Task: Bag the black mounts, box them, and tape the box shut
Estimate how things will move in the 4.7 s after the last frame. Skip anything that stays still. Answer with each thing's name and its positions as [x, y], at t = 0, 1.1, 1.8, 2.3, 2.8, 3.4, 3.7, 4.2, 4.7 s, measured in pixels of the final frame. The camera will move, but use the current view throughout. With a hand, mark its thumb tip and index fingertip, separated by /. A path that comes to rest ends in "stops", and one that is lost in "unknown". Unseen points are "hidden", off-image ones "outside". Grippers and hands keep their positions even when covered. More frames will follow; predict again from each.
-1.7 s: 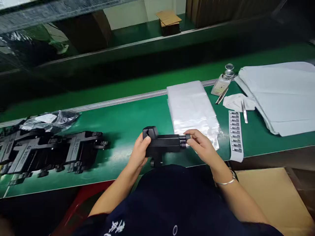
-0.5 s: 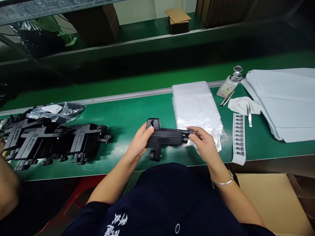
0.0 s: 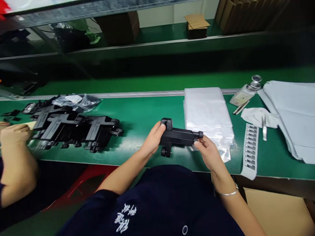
black mount: [176, 137] [169, 129] [189, 143] [193, 143] [181, 146] [175, 143] [160, 132] stops
strip of barcode labels: [251, 150] [251, 150] [251, 150] [251, 150] [251, 150] [251, 150] [250, 149] [248, 152] [242, 150]
left hand: [165, 123]/[168, 125] [153, 116]/[163, 123] [182, 133]/[183, 122] [175, 151]/[174, 123] [165, 135]/[174, 139] [169, 132]/[173, 140] [156, 124]/[156, 119] [206, 146]/[204, 141] [252, 167]/[249, 164]
right hand: [194, 141]/[192, 136] [167, 152]/[168, 151] [190, 160]/[193, 140] [194, 154]/[201, 138] [201, 149]/[197, 140] [176, 152]/[185, 145] [251, 156]/[250, 157] [260, 174]/[259, 169] [260, 173]/[255, 170]

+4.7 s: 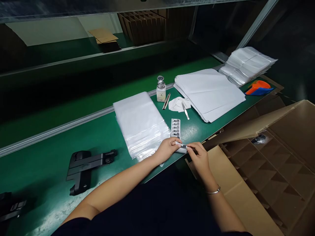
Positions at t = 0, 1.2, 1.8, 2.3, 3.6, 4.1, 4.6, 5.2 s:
black mount: [88, 165] [93, 168] [92, 173] [92, 173] [96, 170] [92, 173] [99, 176] [174, 147]
small barcode label: [182, 146] [117, 156] [106, 168] [105, 168] [106, 167] [105, 168] [109, 177] hidden
left hand: [183, 146]/[182, 144] [83, 168]/[86, 157] [92, 170]/[93, 160] [93, 170]/[93, 160] [106, 183]/[110, 169] [89, 189]/[97, 177] [95, 166]/[99, 150] [137, 125]/[138, 128]
right hand: [189, 147]/[186, 146] [119, 150]/[122, 153] [108, 161]/[110, 164] [107, 161]/[110, 164] [114, 163]/[106, 153] [114, 162]/[107, 154] [124, 174]/[122, 154] [173, 161]/[172, 146]

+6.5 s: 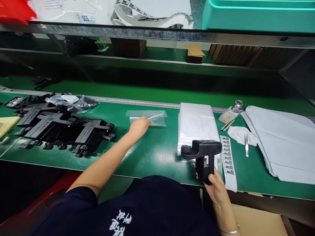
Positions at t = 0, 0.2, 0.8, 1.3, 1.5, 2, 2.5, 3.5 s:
black mount: [204, 157] [199, 156] [199, 154] [197, 154] [186, 153] [171, 149] [162, 138] [161, 158]
small barcode label: [206, 161] [202, 160] [196, 159] [191, 158] [189, 158] hidden hidden hidden
clear plastic bag: [147, 119] [142, 123] [140, 116] [144, 121] [157, 130] [155, 137] [159, 135] [165, 147]
left hand: [148, 123]/[151, 124] [154, 137]/[155, 134] [149, 124]/[148, 124] [150, 131]/[153, 132] [157, 144]/[158, 146] [162, 153]/[162, 156] [185, 159]/[183, 161] [157, 152]/[156, 130]
right hand: [209, 173]/[203, 161] [205, 172]/[200, 161] [210, 162]/[195, 161] [206, 164]/[197, 163] [197, 166]/[192, 158] [176, 159]/[175, 158] [175, 149]/[175, 143] [177, 168]/[186, 136]

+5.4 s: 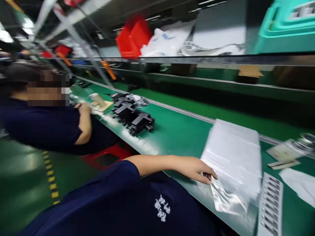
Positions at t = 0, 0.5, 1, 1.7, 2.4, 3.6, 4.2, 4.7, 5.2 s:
black mount: [141, 121] [142, 119] [183, 147] [190, 150] [196, 154] [188, 151] [189, 150] [191, 152] [194, 150]
left hand: [209, 183]/[216, 179] [141, 122]/[138, 119] [181, 149]/[183, 139] [187, 144]/[191, 142] [185, 151]/[190, 143] [180, 145]/[184, 142] [181, 145]/[183, 141] [183, 140]/[187, 140] [186, 135]/[190, 140]

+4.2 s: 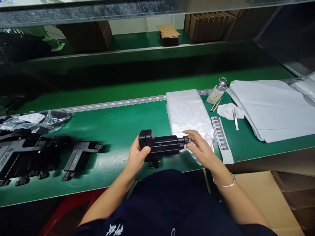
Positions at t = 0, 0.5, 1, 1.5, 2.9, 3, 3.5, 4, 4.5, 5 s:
black mount: [160, 146] [163, 145] [165, 140] [168, 137] [170, 135] [173, 138] [176, 145] [173, 149] [166, 149] [152, 138]
left hand: [149, 147]/[150, 138] [148, 141]/[152, 134] [147, 132]/[155, 131] [148, 131]/[157, 130] [154, 132]/[161, 123] [164, 142]/[166, 120] [168, 141]/[168, 124] [151, 153]/[158, 130] [160, 139]/[166, 147] [148, 131]/[149, 131]
right hand: [186, 142]/[182, 139] [183, 142]/[183, 146] [184, 137]/[182, 136] [185, 133]/[186, 134] [181, 137]/[181, 131] [184, 133]/[177, 132] [186, 142]/[179, 134] [192, 152]/[188, 136] [170, 152]/[179, 147] [210, 140]/[209, 131]

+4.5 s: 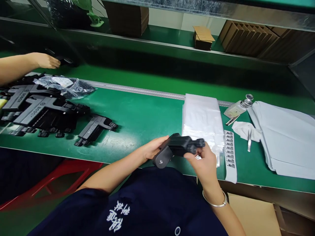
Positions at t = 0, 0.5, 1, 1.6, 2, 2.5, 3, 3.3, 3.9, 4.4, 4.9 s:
black mount: [176, 147] [163, 133] [156, 128] [156, 128] [156, 128] [157, 127] [162, 138] [161, 139] [161, 139] [160, 139] [163, 139]
strip of barcode labels: [230, 155] [230, 155] [226, 157] [236, 161] [232, 159] [230, 155] stops
small barcode label: hidden hidden hidden [238, 173] [249, 180] [240, 163] [165, 140] stops
left hand: [172, 136]/[175, 145] [163, 125]/[162, 125] [195, 146]/[194, 141] [239, 175]/[236, 171] [238, 174]/[237, 166] [158, 117]/[162, 114] [157, 135]/[159, 128] [157, 135]/[159, 128] [157, 136]/[160, 127] [156, 137]/[160, 128] [159, 149]/[164, 144]
right hand: [184, 152]/[192, 149] [222, 153]/[223, 144] [232, 178]/[235, 180] [246, 181]/[242, 177] [255, 183]/[250, 182] [245, 164]/[243, 165] [168, 135]/[169, 139] [169, 135]/[169, 139] [169, 136]/[169, 140] [169, 136]/[169, 140] [173, 139]/[171, 131]

